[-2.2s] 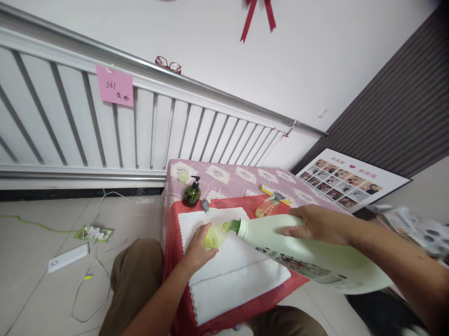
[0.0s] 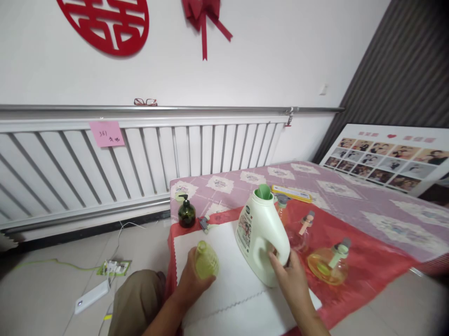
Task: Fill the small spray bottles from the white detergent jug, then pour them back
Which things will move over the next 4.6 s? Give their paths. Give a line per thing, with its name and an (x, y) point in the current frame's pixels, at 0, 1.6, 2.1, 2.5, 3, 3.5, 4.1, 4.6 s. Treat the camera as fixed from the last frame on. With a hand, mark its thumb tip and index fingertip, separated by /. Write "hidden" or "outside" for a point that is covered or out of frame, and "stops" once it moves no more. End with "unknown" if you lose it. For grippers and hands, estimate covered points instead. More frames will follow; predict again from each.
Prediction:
white detergent jug: (262, 236) (277, 227) stops
yellow-green ribbed spray bottle: (206, 261) (225, 261) (225, 261) (225, 261) (225, 261) (225, 261) (226, 264) (228, 264)
grey and green trigger spray head: (204, 222) hidden (206, 215) (224, 248) (254, 260) (286, 237) (262, 234) (229, 236)
left hand: (210, 278)/(198, 248) (217, 219)/(214, 214) (209, 205)/(207, 201) (231, 235)/(225, 235) (255, 245)/(256, 246) (211, 270)/(197, 245) (224, 279)/(217, 249) (228, 278)/(220, 248)
right hand: (270, 250)/(276, 247) (228, 258)/(226, 260) (235, 257)/(233, 253) (228, 255)/(232, 235) (246, 258)/(251, 244) (264, 244)/(266, 235) (254, 248)/(253, 237) (232, 249)/(226, 240)

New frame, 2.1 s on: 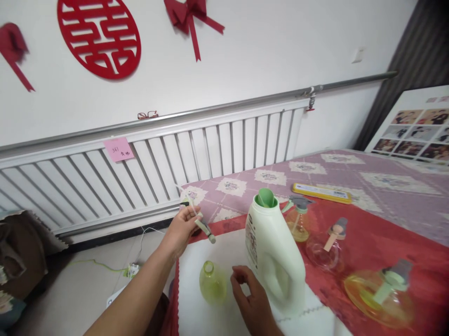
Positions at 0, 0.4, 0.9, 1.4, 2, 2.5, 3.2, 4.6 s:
yellow-green ribbed spray bottle: (213, 283) (213, 283) (213, 283) (213, 283) (215, 286) (217, 287) (214, 291) (212, 293)
grey and green trigger spray head: (202, 225) (213, 266) (243, 286) (288, 259) (256, 252) (225, 250) (217, 261) (214, 268)
left hand: (202, 215)/(202, 210) (210, 254)/(209, 252) (237, 270)/(243, 269) (206, 289)/(194, 259) (222, 301)/(215, 264) (227, 301)/(219, 263) (223, 300)/(219, 264) (222, 302)/(219, 267)
right hand: (234, 276)/(233, 270) (220, 275)/(221, 251) (235, 282)/(237, 266) (258, 266)/(261, 254) (244, 271)/(243, 256) (224, 267)/(220, 255) (219, 276)/(212, 265) (216, 281)/(211, 270)

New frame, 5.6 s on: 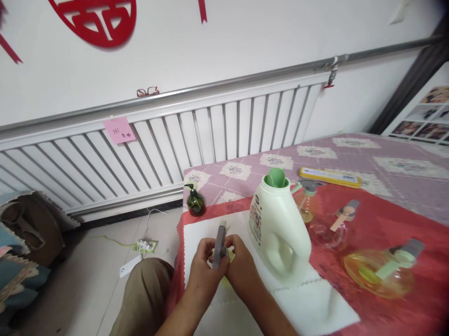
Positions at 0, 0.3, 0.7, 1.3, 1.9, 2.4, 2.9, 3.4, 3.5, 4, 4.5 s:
yellow-green ribbed spray bottle: (224, 273) (227, 270) (227, 268) (227, 268) (229, 271) (228, 269) (228, 274) (228, 274) (228, 274) (228, 272) (226, 263)
left hand: (227, 256)/(220, 246) (223, 255)/(222, 243) (223, 252)/(227, 244) (222, 249)/(224, 242) (220, 259)/(217, 239) (221, 261)/(219, 244) (221, 260)/(220, 241) (222, 261)/(218, 237) (222, 261)/(219, 239) (221, 260)/(218, 239) (221, 262)/(223, 249)
right hand: (223, 259)/(225, 248) (225, 264)/(218, 247) (245, 250)/(252, 259) (234, 245)/(228, 234) (223, 260)/(220, 245) (223, 258)/(218, 238) (222, 260)/(216, 243) (223, 261)/(219, 250) (222, 260)/(220, 248) (223, 259)/(219, 247) (220, 262)/(220, 246)

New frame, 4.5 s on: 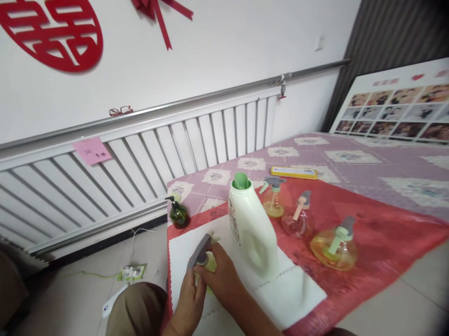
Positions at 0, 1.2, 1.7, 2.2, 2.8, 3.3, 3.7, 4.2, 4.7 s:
white detergent jug: (251, 226) (251, 226) (238, 215) (217, 221) stops
yellow-green ribbed spray bottle: (208, 269) (197, 272) (192, 265) (188, 270) (216, 278) (253, 263) (263, 255) (261, 238) (268, 217)
grey and green trigger spray head: (201, 251) (175, 236) (165, 236) (161, 244) (197, 258) (249, 212) (260, 212) (261, 215) (267, 201)
left hand: (203, 269)/(205, 256) (204, 285)/(196, 255) (198, 271)/(187, 250) (198, 278)/(177, 254) (223, 280)/(196, 252) (264, 291)/(230, 245) (249, 301)/(236, 265) (199, 262)/(200, 255) (198, 264)/(200, 259)
right hand: (202, 269)/(201, 253) (267, 240)/(274, 237) (241, 235)/(239, 222) (224, 244)/(225, 231) (217, 311)/(217, 247) (262, 276)/(251, 231) (265, 267)/(262, 228) (256, 244)/(264, 223) (260, 221)/(273, 206)

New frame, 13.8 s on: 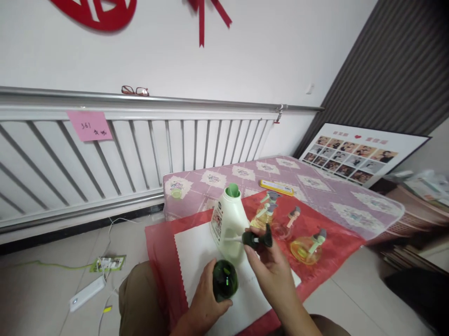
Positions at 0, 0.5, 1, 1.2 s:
dark green round bottle: (224, 281) (216, 266) stops
black pump head: (257, 240) (184, 228) (188, 242) (188, 242)
left hand: (223, 301)/(214, 260) (221, 276)/(212, 246) stops
right hand: (247, 243)/(249, 228) (189, 230)/(186, 228) (187, 238)/(188, 232) (191, 230)/(188, 225)

